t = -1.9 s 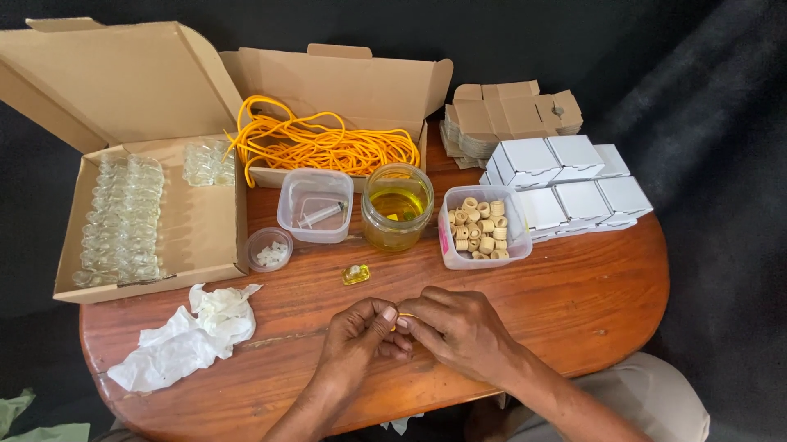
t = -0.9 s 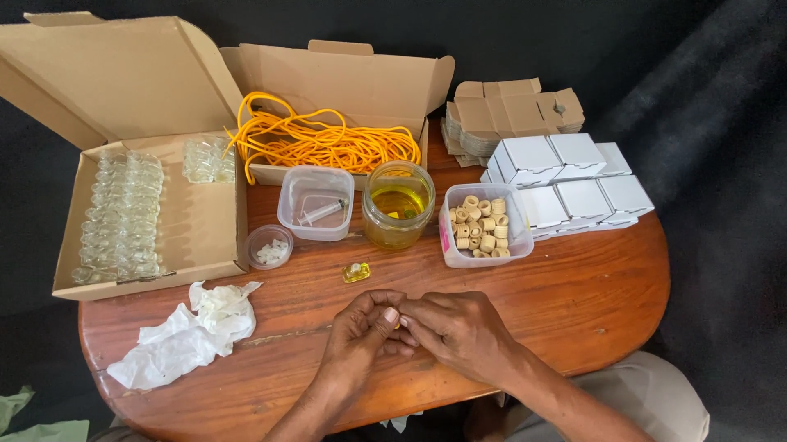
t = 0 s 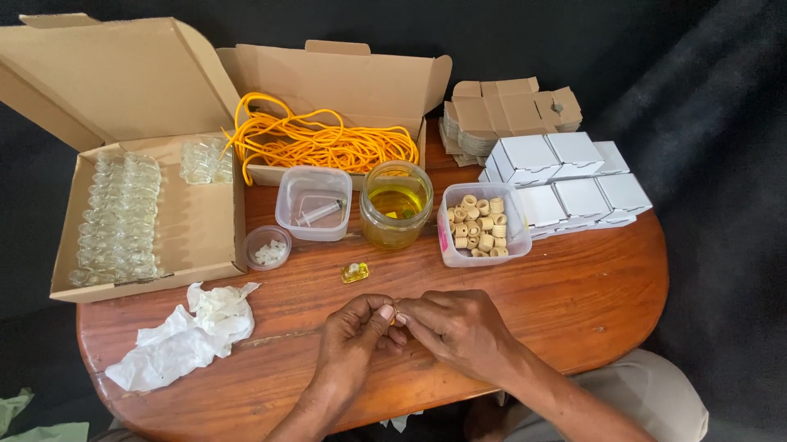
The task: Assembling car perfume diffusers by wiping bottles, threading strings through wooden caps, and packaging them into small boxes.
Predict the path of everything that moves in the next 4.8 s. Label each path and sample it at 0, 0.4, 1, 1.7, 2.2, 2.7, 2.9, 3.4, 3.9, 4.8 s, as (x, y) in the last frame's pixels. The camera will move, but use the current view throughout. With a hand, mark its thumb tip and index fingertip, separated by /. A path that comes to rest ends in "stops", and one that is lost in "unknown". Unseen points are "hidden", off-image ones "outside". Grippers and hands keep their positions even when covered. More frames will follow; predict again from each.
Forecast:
small glass bottle of yellow perfume: (354, 273) (354, 273) (354, 273) (356, 273) (365, 283) (398, 314) stops
wooden cap with orange cord: (393, 318) (397, 318) (398, 317) (404, 306) (410, 295) (411, 307) stops
left hand: (391, 308)/(400, 313) (394, 310)/(402, 311) (389, 310)/(394, 292) (363, 284)/(346, 269) (373, 287)/(369, 274) (410, 321)/(410, 299) stops
right hand: (406, 314)/(394, 308) (404, 315)/(401, 315) (398, 323)/(397, 312) (405, 313)/(404, 299) (416, 304)/(406, 283) (427, 305)/(405, 294) (428, 308)/(404, 299) (420, 317)/(405, 301) (413, 318)/(419, 306) (417, 317)/(417, 303)

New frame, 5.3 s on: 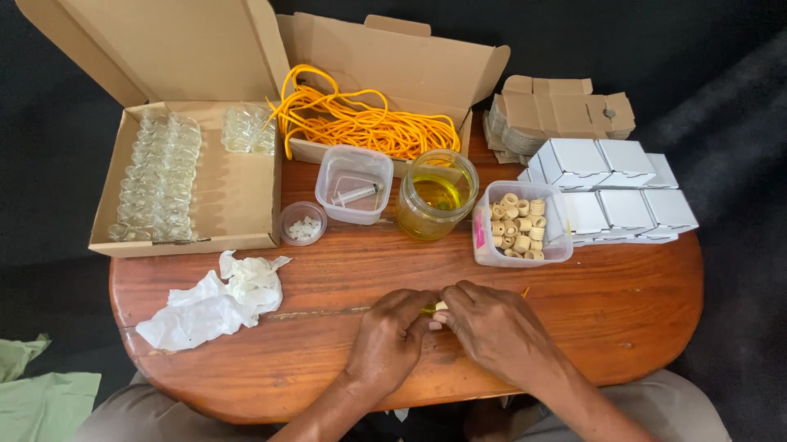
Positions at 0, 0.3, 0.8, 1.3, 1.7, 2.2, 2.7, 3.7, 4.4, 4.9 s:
small glass bottle of yellow perfume: (429, 309) (427, 308) (424, 299) (402, 282) (387, 270) (375, 253) (362, 247) (371, 258) (382, 255) (379, 250)
wooden cap with orange cord: (441, 308) (443, 302) (439, 293) (405, 265) (384, 252) (379, 245) (360, 239) (367, 254) (385, 248) (382, 242)
left hand: (430, 315)/(438, 292) (436, 313)/(436, 292) (436, 307)/(436, 281) (408, 282)/(407, 262) (391, 269)/(388, 249) (379, 259)/(376, 244) (363, 252)/(361, 253) (378, 264)/(382, 243) (387, 260)/(384, 237) (381, 258)/(384, 230)
right hand: (446, 311)/(455, 316) (440, 308)/(444, 299) (450, 295)/(441, 272) (441, 302)/(443, 306) (465, 310)/(487, 323) (637, 223)/(622, 231) (629, 107)/(629, 77) (614, 112)/(612, 93) (590, 94)/(593, 73) (581, 87)/(571, 71)

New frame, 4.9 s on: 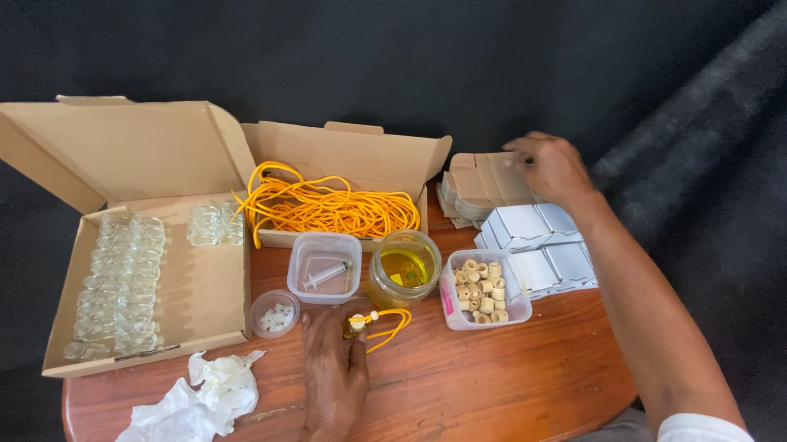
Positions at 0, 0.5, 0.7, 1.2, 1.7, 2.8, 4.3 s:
small folding cardboard box: (498, 178) (498, 178) (498, 178) (498, 178) (501, 182) (495, 363) (447, 394)
left hand: (357, 337)/(357, 308) (358, 341)/(357, 308) (359, 340)/(355, 308) (357, 341)/(355, 310) (354, 347)/(354, 310) (441, 425)/(442, 408) (379, 401)/(382, 395)
right hand: (514, 161)/(504, 147) (469, 176)/(450, 150) (470, 175)/(452, 153) (471, 177)/(454, 156) (469, 162)/(469, 164) (565, 344)/(586, 345) outside/(431, 379)

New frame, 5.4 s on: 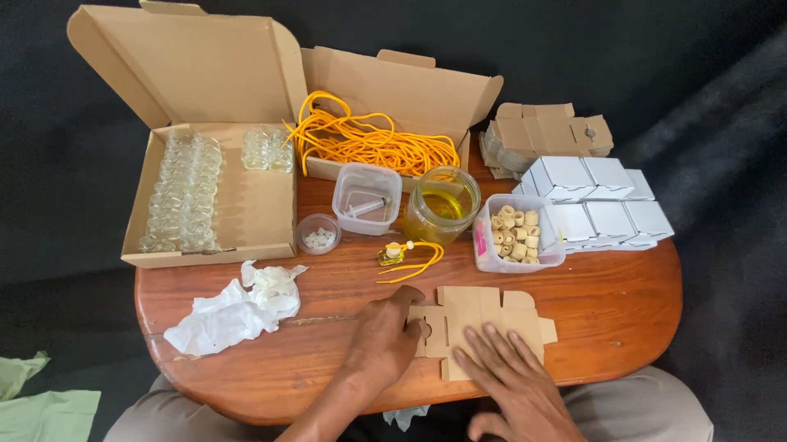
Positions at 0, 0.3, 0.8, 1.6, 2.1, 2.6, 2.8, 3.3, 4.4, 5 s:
small folding cardboard box: (482, 331) (483, 357) (471, 339) (463, 331) (464, 346) (464, 362) stops
left hand: (416, 324)/(419, 300) (411, 321)/(431, 297) (411, 294)/(410, 270) (435, 318)/(423, 278) (447, 321)/(442, 304) (447, 329)/(443, 328) (447, 327)/(444, 324) (447, 327)/(435, 307) (439, 315)/(442, 307) (450, 323)/(449, 311)
right hand: (460, 430)/(458, 352) (501, 344)/(497, 315) (490, 310)/(487, 303) (473, 334)/(477, 276) (487, 313)/(474, 295) (486, 316)/(471, 320) (485, 318)/(481, 304) (492, 321)/(472, 303) (497, 316)/(473, 301) (494, 322)/(473, 296)

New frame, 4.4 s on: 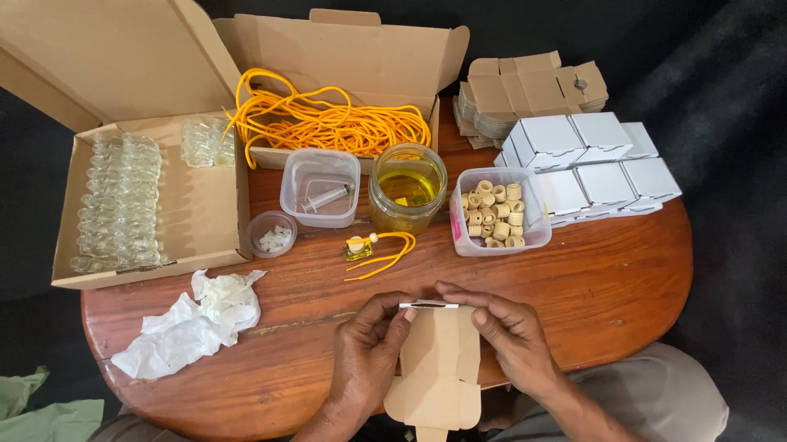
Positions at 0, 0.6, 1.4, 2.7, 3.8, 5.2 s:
small glass bottle of yellow perfume: (358, 250) (358, 250) (358, 250) (358, 250) (358, 251) (413, 315)
wooden cap with orange cord: (355, 243) (355, 243) (355, 243) (355, 243) (358, 242) (408, 292)
small folding cardboard box: (435, 366) (442, 367) (451, 371) (419, 324) (424, 316) (423, 307)
left hand: (412, 313)/(416, 303) (424, 321)/(424, 307) (420, 332)/(416, 317) (386, 311)/(395, 290) (430, 345)/(397, 289) (427, 340)/(398, 276)
right hand: (471, 314)/(446, 297) (466, 322)/(446, 292) (428, 340)/(402, 297) (436, 328)/(414, 291) (367, 251)/(348, 224) (469, 277)/(435, 250)

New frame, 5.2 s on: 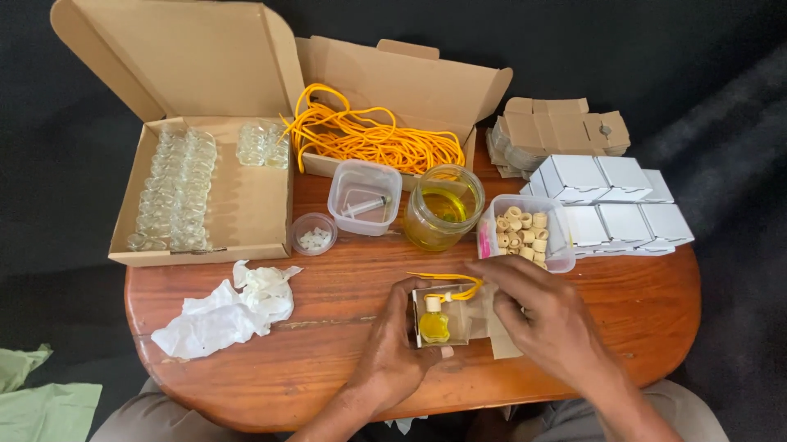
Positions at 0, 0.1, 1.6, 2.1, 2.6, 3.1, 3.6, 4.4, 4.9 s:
small glass bottle of yellow perfume: (433, 327) (433, 326) (431, 326) (433, 326) (434, 327) (433, 327) (434, 329) (417, 319) (412, 307)
wooden cap with orange cord: (433, 303) (433, 304) (436, 301) (436, 303) (436, 304) (438, 307) (438, 304) (424, 295) (417, 284)
small folding cardboard box: (449, 318) (449, 317) (448, 316) (448, 317) (448, 318) (449, 321) (448, 321) (444, 313) (439, 302)
left hand: (450, 350)/(427, 286) (452, 350)/(428, 286) (449, 351)/(425, 288) (448, 352)/(424, 289) (449, 352)/(426, 291) (448, 353)/(433, 296) (451, 357)/(432, 295) (434, 353)/(419, 282) (430, 339)/(409, 273)
right hand: (499, 293)/(471, 264) (506, 300)/(466, 269) (456, 326)/(439, 317) (482, 296)/(457, 271) (460, 332)/(446, 311) (437, 338)/(440, 344) (451, 326)/(430, 318) (505, 308)/(506, 291) (497, 312)/(489, 294)

